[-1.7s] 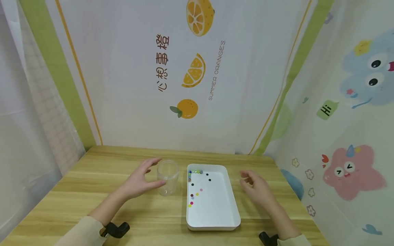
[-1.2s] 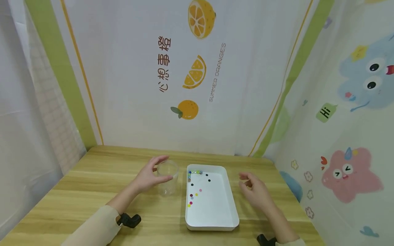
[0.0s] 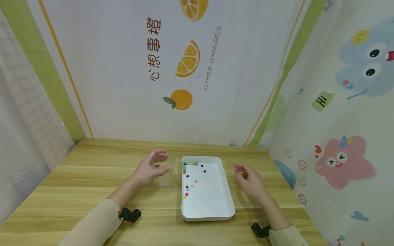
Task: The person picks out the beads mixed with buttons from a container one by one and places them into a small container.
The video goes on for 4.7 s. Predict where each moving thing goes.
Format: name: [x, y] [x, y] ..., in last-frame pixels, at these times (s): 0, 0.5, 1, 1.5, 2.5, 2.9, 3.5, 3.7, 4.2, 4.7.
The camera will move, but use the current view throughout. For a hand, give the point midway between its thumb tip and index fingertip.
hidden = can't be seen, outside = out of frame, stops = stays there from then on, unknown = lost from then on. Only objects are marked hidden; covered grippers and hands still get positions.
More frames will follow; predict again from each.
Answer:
right hand: [232, 170] [230, 159] [220, 149] [207, 146] [195, 153] [190, 157] [186, 162] [185, 165] [183, 171] [181, 173]

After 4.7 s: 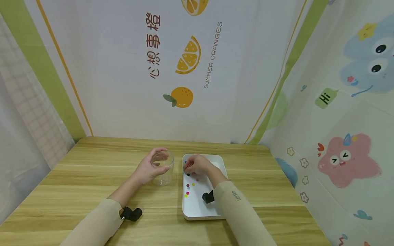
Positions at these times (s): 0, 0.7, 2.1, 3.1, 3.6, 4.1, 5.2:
orange-brown bead: hidden hidden [192, 156] [191, 151] [186, 152] [182, 152] [170, 151]
right hand: [182, 172] [183, 171] [188, 158] [188, 152] [183, 154] [178, 154] [166, 154]

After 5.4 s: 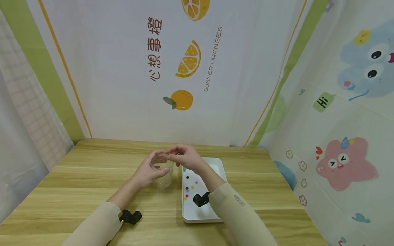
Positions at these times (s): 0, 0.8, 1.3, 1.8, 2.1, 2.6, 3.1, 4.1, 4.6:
right hand: [163, 157] [160, 159] [161, 159] [170, 155] [176, 155] [187, 156] [194, 157] [195, 162] [195, 167]

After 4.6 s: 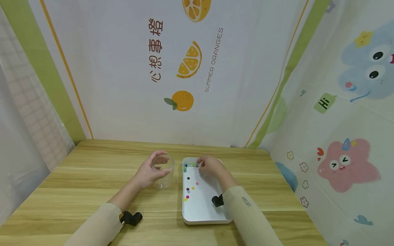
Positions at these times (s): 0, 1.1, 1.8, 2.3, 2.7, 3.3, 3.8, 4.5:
light blue bead: [198, 165] [199, 163] [201, 157] [200, 156] [197, 155] [194, 153] [192, 152] [184, 150]
right hand: [196, 168] [197, 166] [197, 158] [195, 157] [193, 156] [190, 154] [187, 154] [179, 153]

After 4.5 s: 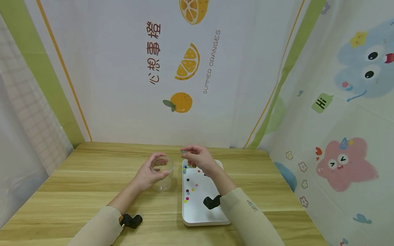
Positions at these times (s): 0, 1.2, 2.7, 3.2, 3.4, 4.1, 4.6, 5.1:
light blue bead: [183, 152] [168, 155] hidden hidden hidden hidden hidden hidden
right hand: [178, 154] [162, 157] [176, 156] [186, 158] [187, 158] [187, 162] [183, 169] [181, 172]

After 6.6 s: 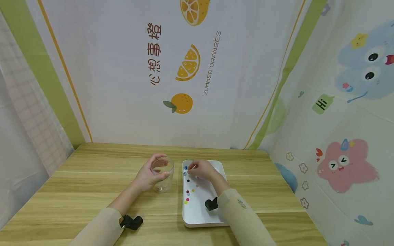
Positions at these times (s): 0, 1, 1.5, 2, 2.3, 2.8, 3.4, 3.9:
light green bead: [188, 169] [195, 159] [194, 158] [190, 157] [188, 156] [180, 154] [172, 153] hidden
right hand: [185, 173] [190, 161] [189, 159] [186, 159] [183, 158] [176, 156] [167, 155] [162, 161]

